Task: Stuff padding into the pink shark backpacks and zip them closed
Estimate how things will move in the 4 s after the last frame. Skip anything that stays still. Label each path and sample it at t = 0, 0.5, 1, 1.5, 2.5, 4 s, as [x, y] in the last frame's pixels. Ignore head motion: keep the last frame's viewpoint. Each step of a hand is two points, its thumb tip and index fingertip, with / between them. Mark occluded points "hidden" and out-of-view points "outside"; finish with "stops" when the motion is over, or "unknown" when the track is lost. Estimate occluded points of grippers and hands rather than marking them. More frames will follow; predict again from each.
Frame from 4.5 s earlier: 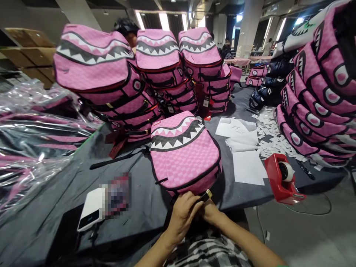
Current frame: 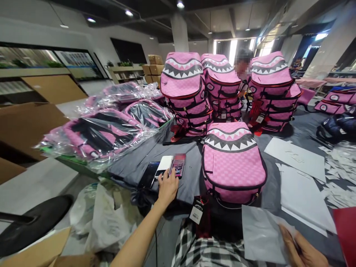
white translucent wrapping sheet: hidden [265, 240] [240, 228] [236, 221] [247, 211] [234, 211]
left hand: [176, 176]/[176, 169] [214, 191]/[216, 179] [226, 228]/[234, 218] [216, 198]/[215, 196] [226, 210]/[231, 212] [219, 200]/[224, 203]

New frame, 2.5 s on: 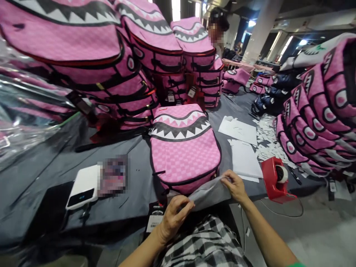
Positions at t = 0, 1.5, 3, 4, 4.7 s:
pink shark backpack: [185, 148] [185, 148] [193, 146] [190, 152] [190, 151]
white translucent wrapping sheet: [209, 194] [196, 200] [210, 181] [201, 199] [198, 203]
left hand: [188, 203]/[193, 203] [179, 197]/[186, 197] [184, 189]/[194, 183] [187, 202]/[198, 192] [188, 209]/[190, 213]
right hand: [220, 178]/[222, 181] [209, 196]/[213, 187] [230, 168]/[225, 177] [209, 195]/[208, 196] [211, 194]/[210, 194]

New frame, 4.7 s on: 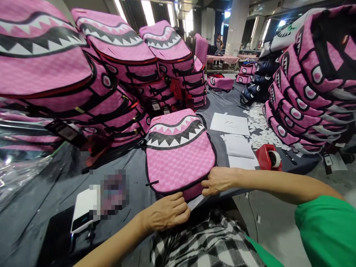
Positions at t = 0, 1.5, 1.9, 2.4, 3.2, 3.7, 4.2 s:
white translucent wrapping sheet: [196, 202] [198, 201] [189, 204] [185, 204] [208, 192] [217, 181] hidden
strip of clear tape: hidden hidden hidden hidden hidden [288, 173] [288, 184]
left hand: [187, 209]/[189, 213] [177, 205]/[172, 210] [170, 204]/[173, 209] [167, 203]/[172, 202] [214, 179]/[213, 200] [209, 196]/[217, 189] unknown
right hand: [208, 191]/[207, 191] [216, 179]/[218, 182] [199, 202]/[198, 204] [196, 202]/[194, 204] [215, 192]/[208, 187] [295, 171]/[290, 175] [292, 178]/[291, 185]

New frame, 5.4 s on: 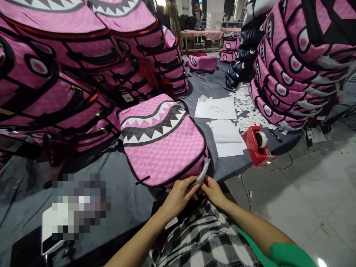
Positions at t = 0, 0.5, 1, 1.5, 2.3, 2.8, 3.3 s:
left hand: [200, 185]/[203, 183] [196, 184]/[201, 180] [194, 188]/[201, 175] [194, 181]/[195, 181] [196, 195]/[195, 187] [198, 183]/[193, 190] [199, 182]/[196, 188]
right hand: [197, 183]/[198, 184] [198, 187]/[196, 185] [210, 181]/[203, 177] [212, 176]/[210, 175] [197, 185]/[199, 192] [208, 182]/[210, 193] [201, 192]/[208, 202]

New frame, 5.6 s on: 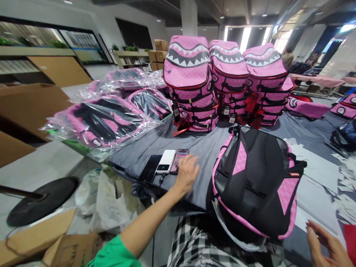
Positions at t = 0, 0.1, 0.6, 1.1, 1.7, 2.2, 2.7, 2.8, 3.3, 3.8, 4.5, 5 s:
pink shark backpack: [255, 182] [258, 183] [249, 169] [248, 170] [241, 170] stops
white translucent wrapping sheet: hidden hidden [318, 201] [318, 201] [318, 201] [310, 198] [307, 260] [298, 256] [294, 239] [301, 251] outside outside
white translucent wrapping sheet: hidden hidden hidden hidden hidden hidden [304, 236] [293, 236] [287, 224] [282, 223] [302, 189] [303, 194]
left hand: [197, 169]/[199, 160] [215, 185]/[216, 171] [225, 197]/[231, 188] [240, 216]/[242, 216] [233, 208]/[230, 211] [235, 238]/[242, 234] [239, 240]/[248, 236] [251, 247]/[259, 239] [268, 239]/[276, 232] [272, 244]/[279, 236] [294, 198]/[293, 198] [310, 213]/[305, 201]

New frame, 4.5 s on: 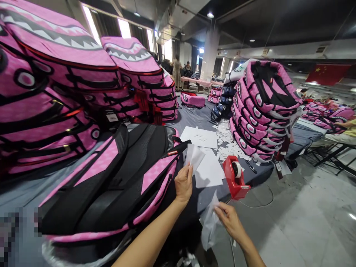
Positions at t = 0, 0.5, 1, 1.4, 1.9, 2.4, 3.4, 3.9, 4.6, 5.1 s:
white translucent wrapping sheet: [210, 222] [214, 206] [205, 226] [176, 261] [161, 259] [159, 238] [140, 238] [109, 264] [113, 256] [116, 255]
white translucent wrapping sheet: [194, 157] [202, 158] [199, 156] stops
left hand: [192, 167]/[194, 167] [209, 168]/[206, 162] [196, 183]/[201, 181] [177, 247]/[181, 248] [156, 226]/[156, 221] [153, 235]/[156, 244] [140, 228]/[142, 223] [137, 232]/[141, 232] [138, 226]/[140, 224] [137, 231]/[143, 231]
right hand: [215, 204]/[216, 211] [214, 207]/[209, 212] [206, 214]/[197, 217] [185, 253]/[184, 238] [180, 225]/[180, 232] [156, 217]/[161, 221] [152, 209]/[156, 212] [133, 229]/[130, 229] [138, 242]/[132, 242] [142, 231]/[139, 230]

